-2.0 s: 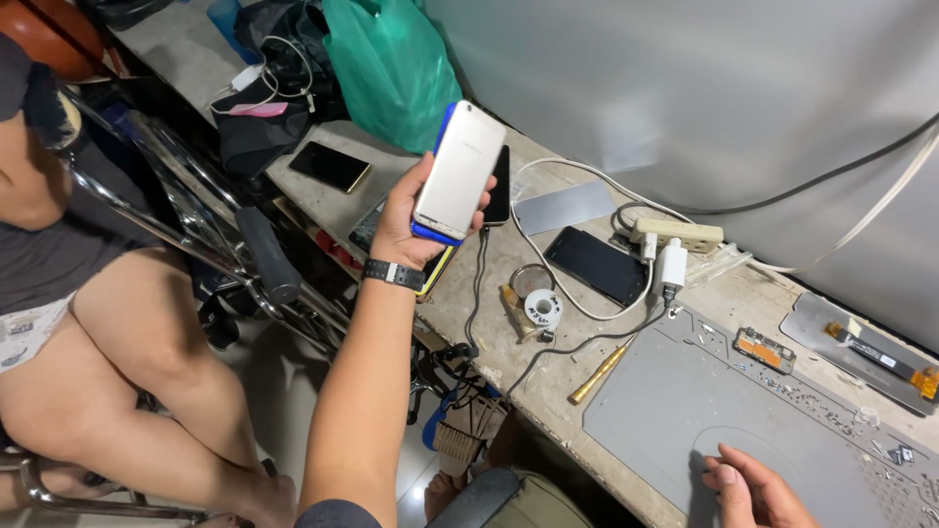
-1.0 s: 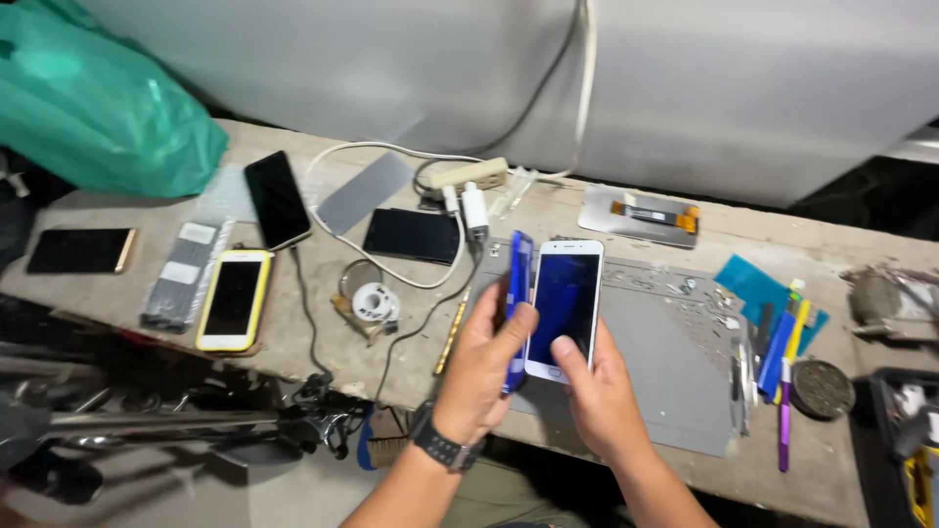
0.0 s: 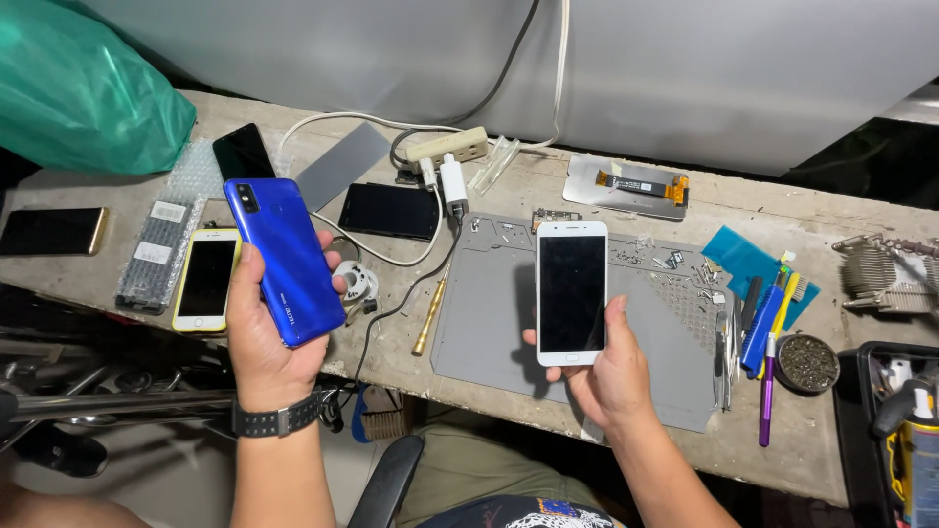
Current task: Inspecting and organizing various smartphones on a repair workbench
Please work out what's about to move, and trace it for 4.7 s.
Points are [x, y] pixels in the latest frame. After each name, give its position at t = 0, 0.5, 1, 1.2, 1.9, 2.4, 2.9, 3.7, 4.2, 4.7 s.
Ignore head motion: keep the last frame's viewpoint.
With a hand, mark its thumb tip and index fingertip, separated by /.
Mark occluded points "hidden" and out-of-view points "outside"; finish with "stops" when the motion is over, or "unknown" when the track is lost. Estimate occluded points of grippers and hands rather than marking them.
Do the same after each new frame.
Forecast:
gold and white Oppo smartphone: [571, 293] [569, 289] [570, 283] [572, 284] [584, 277] [584, 276] [580, 273] [583, 303] [578, 305] [552, 306]
blue Tecno smartphone: [285, 260] [287, 261] [260, 260] [233, 251] [148, 191] [151, 209] [171, 205] [157, 236] stops
left hand: [252, 243]/[294, 225] [254, 243]/[297, 227] [224, 241]/[271, 225] [199, 235]/[241, 220] [192, 201]/[111, 178] [171, 229]/[122, 197] [199, 218]/[148, 196] [577, 312]/[572, 266] [572, 310]/[608, 284] [508, 290]/[578, 280]
right hand: [624, 296]/[555, 300] [578, 308]/[564, 300] [540, 354]/[556, 299] [542, 352]/[559, 298] [549, 345]/[569, 277] [550, 344]/[556, 288] [551, 335]/[558, 280] [583, 356]/[588, 309] [613, 383]/[608, 333] [573, 381]/[576, 357]

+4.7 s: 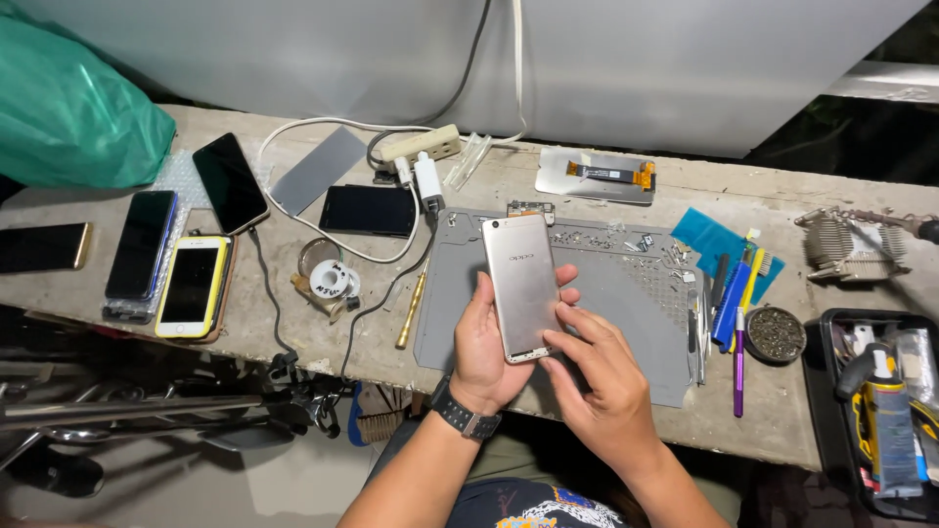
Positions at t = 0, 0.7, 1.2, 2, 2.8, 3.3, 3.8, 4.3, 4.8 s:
gold and white Oppo smartphone: [524, 286] [498, 293] [490, 301] [495, 306] [477, 296] [467, 296] [465, 296] [481, 280] [487, 280]
left hand: [481, 273]/[548, 261] [456, 290]/[518, 266] [450, 298]/[504, 273] [495, 298]/[481, 267] [511, 320]/[479, 272] [497, 321]/[470, 279] [492, 319]/[456, 269] [497, 300]/[487, 269] [501, 299]/[514, 276]
right hand: [546, 357]/[547, 333] [522, 360]/[535, 317] [516, 362]/[526, 322] [534, 364]/[526, 343] [537, 358]/[516, 333] [538, 349]/[512, 327] [543, 347]/[519, 319] [530, 341]/[512, 318] [533, 337]/[512, 317]

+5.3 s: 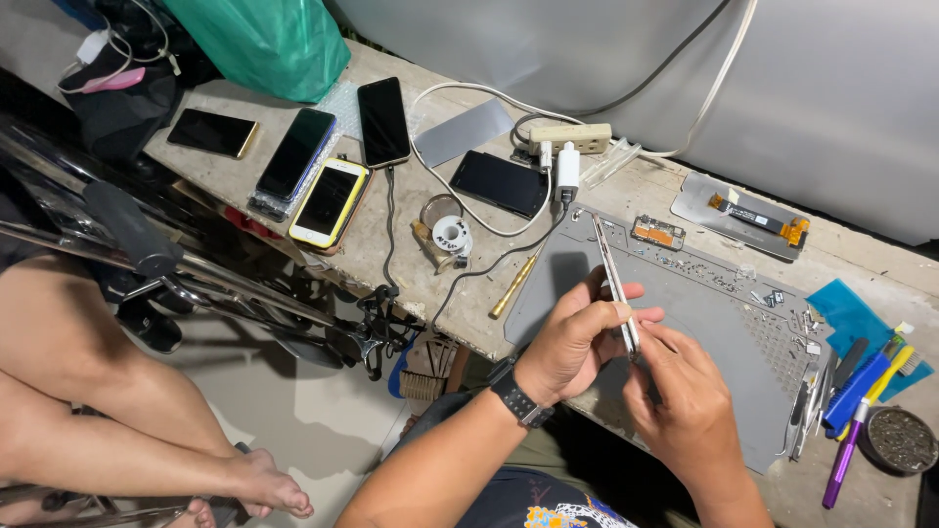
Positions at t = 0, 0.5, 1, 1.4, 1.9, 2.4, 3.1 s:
gold and white Oppo smartphone: [616, 287] [613, 290] [620, 290] [624, 282] [634, 297] [635, 290] [649, 295]
left hand: [623, 306]/[636, 290] [621, 308]/[633, 294] [628, 301]/[636, 292] [636, 301]/[632, 305] [643, 302]/[634, 319] [621, 307]/[643, 304] [659, 333]/[651, 268]
right hand: [644, 363]/[633, 328] [637, 368]/[628, 333] [657, 368]/[643, 327] [661, 365]/[648, 325] [677, 369]/[659, 332] [655, 370]/[657, 344] [667, 373]/[671, 330]

